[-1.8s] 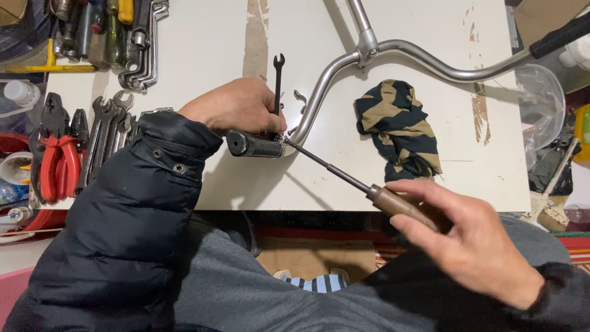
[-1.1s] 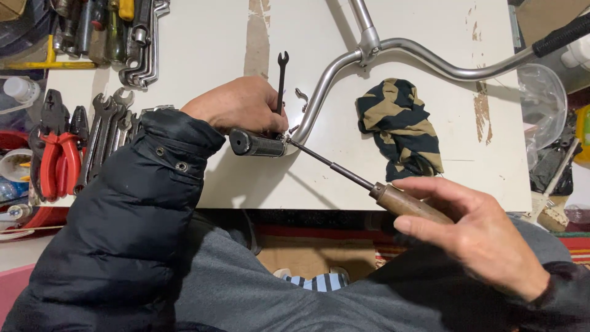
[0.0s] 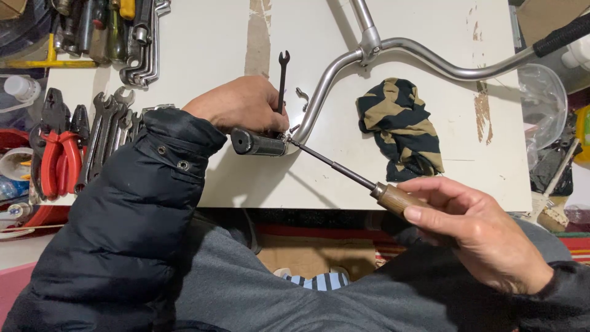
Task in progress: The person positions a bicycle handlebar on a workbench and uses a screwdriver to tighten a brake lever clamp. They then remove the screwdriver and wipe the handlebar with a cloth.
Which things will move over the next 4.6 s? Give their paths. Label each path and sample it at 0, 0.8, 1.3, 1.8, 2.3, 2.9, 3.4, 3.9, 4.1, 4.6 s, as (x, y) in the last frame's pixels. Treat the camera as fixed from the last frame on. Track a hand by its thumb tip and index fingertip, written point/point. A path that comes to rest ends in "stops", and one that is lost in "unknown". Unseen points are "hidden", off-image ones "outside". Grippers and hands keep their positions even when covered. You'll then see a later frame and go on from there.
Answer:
small open-ended wrench: (281, 87) (281, 87) (281, 87) (281, 87) (277, 82) (273, 78) (246, 80) (252, 95) stops
left hand: (281, 126)/(272, 134) (282, 126)/(269, 133) (280, 125)/(268, 132) (280, 124)/(272, 132) (284, 123)/(276, 127) (281, 105)/(272, 113) (242, 100)/(239, 104) (250, 93)/(236, 100) (255, 70)/(253, 87) (278, 132)/(279, 133)
right hand: (408, 212)/(396, 190) (412, 201)/(391, 191) (412, 203)/(387, 193) (415, 199)/(393, 193) (409, 206)/(387, 198) (408, 207)/(385, 198) (407, 208)/(385, 199) (407, 209)/(385, 200) (406, 207)/(384, 196) (403, 206)/(382, 195)

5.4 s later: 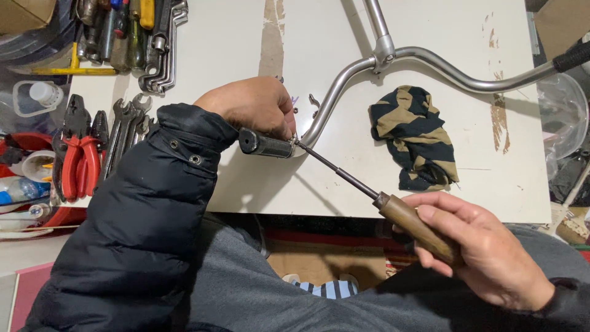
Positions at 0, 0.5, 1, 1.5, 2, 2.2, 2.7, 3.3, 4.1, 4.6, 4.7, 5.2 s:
wooden-handled screwdriver: (381, 200) (381, 202) (387, 194) (393, 183) (395, 179) (391, 183) (390, 187) (393, 181) (394, 178) (388, 192) (389, 190) (392, 183)
right hand: (419, 212)/(396, 203) (425, 208)/(394, 200) (433, 200)/(416, 188) (440, 211)/(442, 186) (446, 210)/(453, 178) (459, 188)/(439, 183) (453, 197)/(443, 176) (465, 194)/(454, 176) (448, 216)/(460, 183) (438, 204)/(423, 189) (438, 207)/(425, 191) (452, 191)/(436, 184)

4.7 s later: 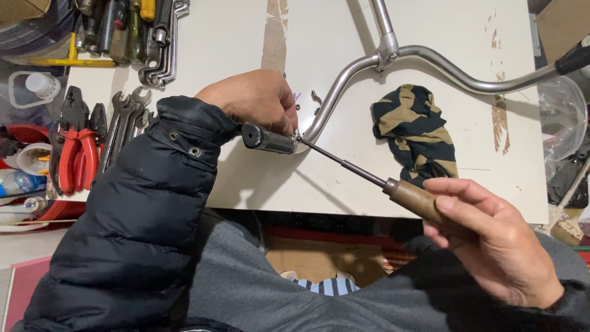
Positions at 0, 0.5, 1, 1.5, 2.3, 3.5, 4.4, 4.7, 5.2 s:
left hand: (287, 134)/(288, 137) (289, 132)/(290, 135) (285, 133)/(290, 134) (288, 134)/(300, 132) (289, 136)/(300, 129) (289, 136)/(298, 128) (290, 136)/(296, 128) (290, 135)/(296, 131) (284, 132)/(291, 137)
right hand: (440, 205)/(427, 189) (455, 189)/(439, 182) (431, 233)/(433, 204) (425, 224)/(421, 199) (418, 227)/(417, 200) (438, 202)/(419, 194) (431, 225)/(423, 193) (435, 207)/(409, 199) (433, 224)/(425, 190)

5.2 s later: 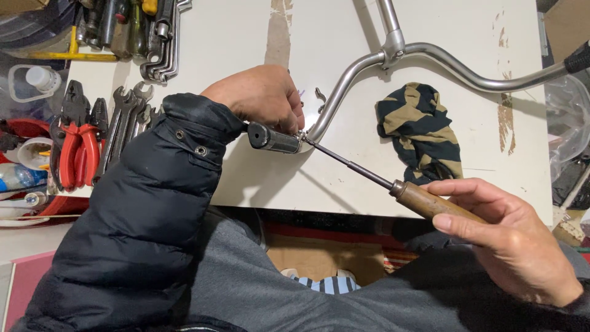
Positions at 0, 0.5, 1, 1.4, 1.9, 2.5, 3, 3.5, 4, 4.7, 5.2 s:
wooden-handled screwdriver: (396, 189) (422, 165) (397, 148) (384, 131) (379, 116) stops
black brake lever: hidden hidden (245, 131) (246, 132) (247, 132) (246, 132) (245, 132) (246, 134) (246, 140) (244, 155) (245, 136)
left hand: (288, 130)/(295, 135) (289, 132)/(294, 136) (295, 136)/(297, 138) (297, 138)/(296, 139) (295, 136)/(296, 138) (296, 136)/(297, 137) (297, 133)/(297, 136) (296, 132)/(298, 135) (293, 134)/(295, 137) (292, 139)/(290, 138) (265, 116)/(271, 119)
right hand: (437, 224)/(429, 190) (449, 204)/(452, 179) (403, 184)/(398, 170) (391, 163)/(383, 146) (349, 148)/(349, 145) (309, 141)/(311, 148) (308, 141)/(310, 145) (305, 142)/(313, 149) (314, 143)/(322, 146) (317, 145)/(321, 148) (312, 145)/(317, 150)

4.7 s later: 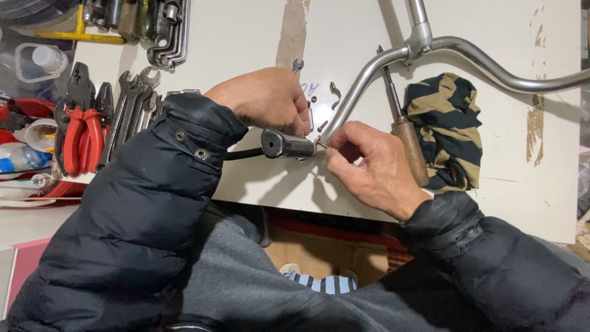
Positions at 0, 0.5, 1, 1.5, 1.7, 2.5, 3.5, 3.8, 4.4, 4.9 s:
black brake lever: (251, 152) (252, 132) (255, 112) (271, 99) (289, 99) (296, 95) hidden hidden (290, 84) (299, 84)
metal brake lever clamp: (317, 145) (317, 144) (317, 145) (316, 151) (317, 152) (346, 114) (330, 100) (331, 100) (336, 107) (336, 107)
left hand: (302, 138)/(300, 137) (274, 112)/(281, 116) (268, 90)/(274, 91) (288, 70)/(296, 72) (293, 68)/(305, 72) (306, 79)/(310, 75) (311, 105)/(325, 85) (323, 101)/(334, 73) (284, 95)/(295, 74) (297, 102)/(298, 95)
right hand: (329, 147)/(333, 151) (324, 147)/(328, 153) (321, 144)/(317, 134) (326, 152)/(317, 145) (326, 156)/(319, 149) (363, 112)/(357, 111) (345, 98)/(337, 94) (345, 95)/(335, 88) (411, 95)/(407, 89) (472, 119)/(473, 108)

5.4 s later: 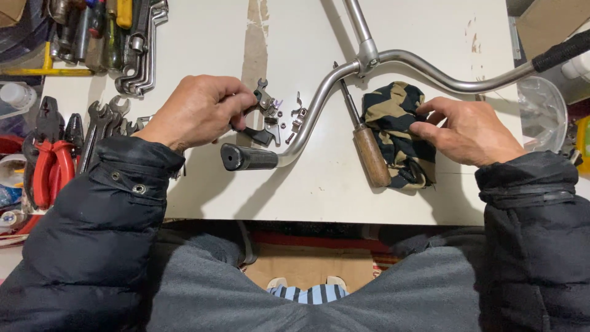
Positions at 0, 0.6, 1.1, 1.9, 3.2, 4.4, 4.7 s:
left hand: (249, 100)/(249, 114) (241, 80)/(240, 107) (238, 93)/(249, 96) (224, 60)/(194, 81) (236, 47)/(228, 86) (255, 75)/(240, 101) (258, 81)/(238, 106)
right hand: (415, 127)/(417, 114) (413, 127)/(416, 111) (405, 134)/(411, 117) (406, 137)/(410, 118) (405, 134)/(411, 117) (413, 130)/(419, 114) (408, 136)/(416, 110)

